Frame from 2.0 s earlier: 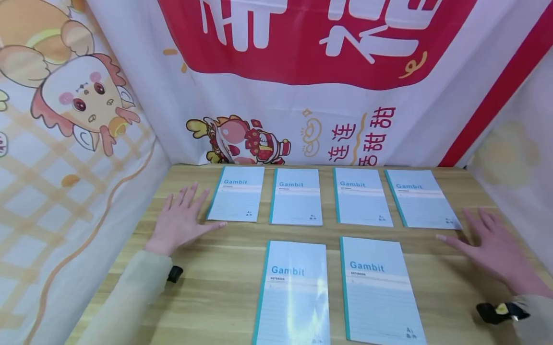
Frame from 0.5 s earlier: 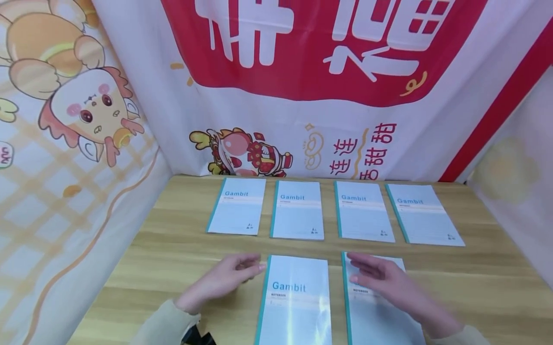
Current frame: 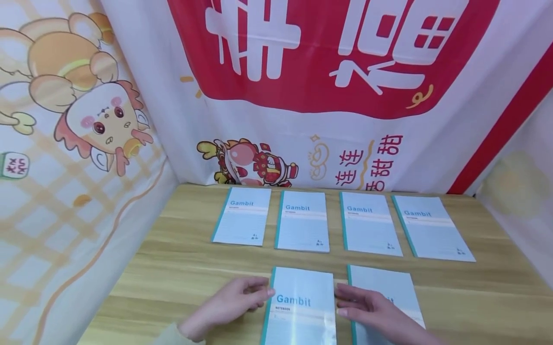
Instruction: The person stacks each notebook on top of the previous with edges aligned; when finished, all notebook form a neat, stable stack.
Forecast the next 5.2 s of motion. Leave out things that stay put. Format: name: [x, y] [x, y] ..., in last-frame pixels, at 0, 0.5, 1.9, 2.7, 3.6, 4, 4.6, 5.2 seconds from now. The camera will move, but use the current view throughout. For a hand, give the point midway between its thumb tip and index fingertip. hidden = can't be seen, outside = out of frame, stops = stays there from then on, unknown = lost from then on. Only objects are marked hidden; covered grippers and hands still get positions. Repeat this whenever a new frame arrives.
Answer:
light blue Gambit notebook: [301, 312] [301, 312] [302, 292] [305, 279] [308, 253] [307, 245] [305, 231] [304, 217]
left hand: [266, 284] [272, 289] [269, 267] [271, 253] [273, 256] [272, 253] [272, 239] [273, 223]
right hand: [335, 293] [333, 296] [332, 288] [333, 282] [335, 254] [333, 245] [329, 235] [328, 221]

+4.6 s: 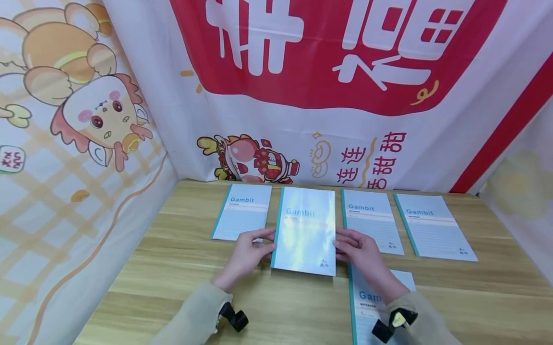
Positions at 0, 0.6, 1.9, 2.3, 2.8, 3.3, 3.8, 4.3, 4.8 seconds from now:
light blue Gambit notebook: [306, 229] [305, 214] stops
left hand: [272, 236] [273, 220] [276, 219] [276, 221] [277, 221] [277, 222] [280, 221] [284, 219] [293, 231]
right hand: [330, 233] [329, 219] [325, 214] [322, 218] [322, 221] [321, 222] [321, 221] [333, 215] [353, 220]

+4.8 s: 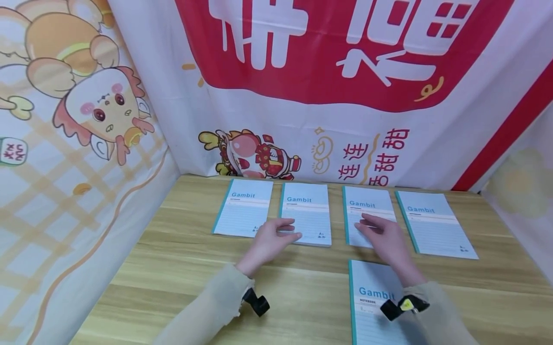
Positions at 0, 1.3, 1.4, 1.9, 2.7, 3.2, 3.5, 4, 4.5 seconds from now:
left hand: [294, 226] [320, 273] [322, 277] [334, 291] [344, 296] [346, 295] [346, 293] [348, 292] [348, 289]
right hand: [354, 216] [406, 261] [407, 264] [413, 274] [413, 283] stops

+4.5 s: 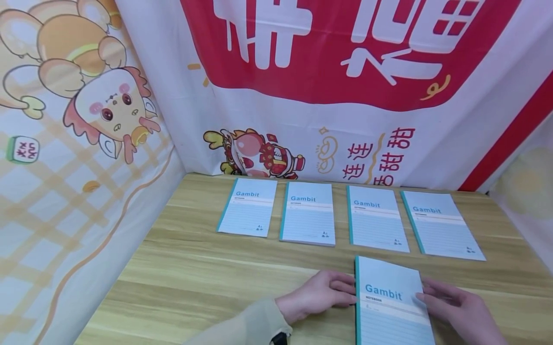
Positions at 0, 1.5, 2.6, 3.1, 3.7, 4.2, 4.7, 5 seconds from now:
light blue Gambit notebook: [393, 304] [373, 292] [353, 271] [338, 263] [323, 252] [315, 240] [311, 226] [309, 219]
left hand: [351, 289] [336, 267] [317, 264] [304, 259] [290, 247] [282, 236] [279, 225] [278, 217]
right hand: [415, 285] [398, 291] [379, 268] [363, 258] [349, 250] [340, 237] [336, 225] [333, 217]

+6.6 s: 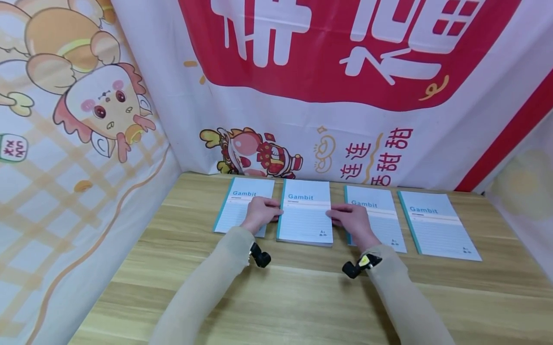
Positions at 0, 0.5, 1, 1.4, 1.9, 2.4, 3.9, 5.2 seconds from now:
left hand: [278, 207] [278, 209] [279, 209] [279, 209] [279, 209] [272, 203] [214, 210] [213, 211]
right hand: [325, 208] [325, 210] [325, 212] [325, 213] [325, 214] [326, 209] [279, 218] [258, 220]

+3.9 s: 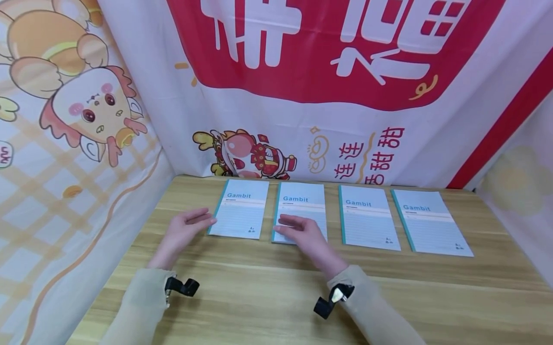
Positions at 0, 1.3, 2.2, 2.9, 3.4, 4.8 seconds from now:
light blue Gambit notebook: [239, 208] [239, 208] [235, 228] [239, 240] [241, 239] [249, 222]
left hand: [208, 212] [207, 214] [203, 236] [207, 248] [210, 250] [218, 237]
right hand: [273, 220] [253, 222] [256, 241] [258, 252] [262, 252] [272, 235]

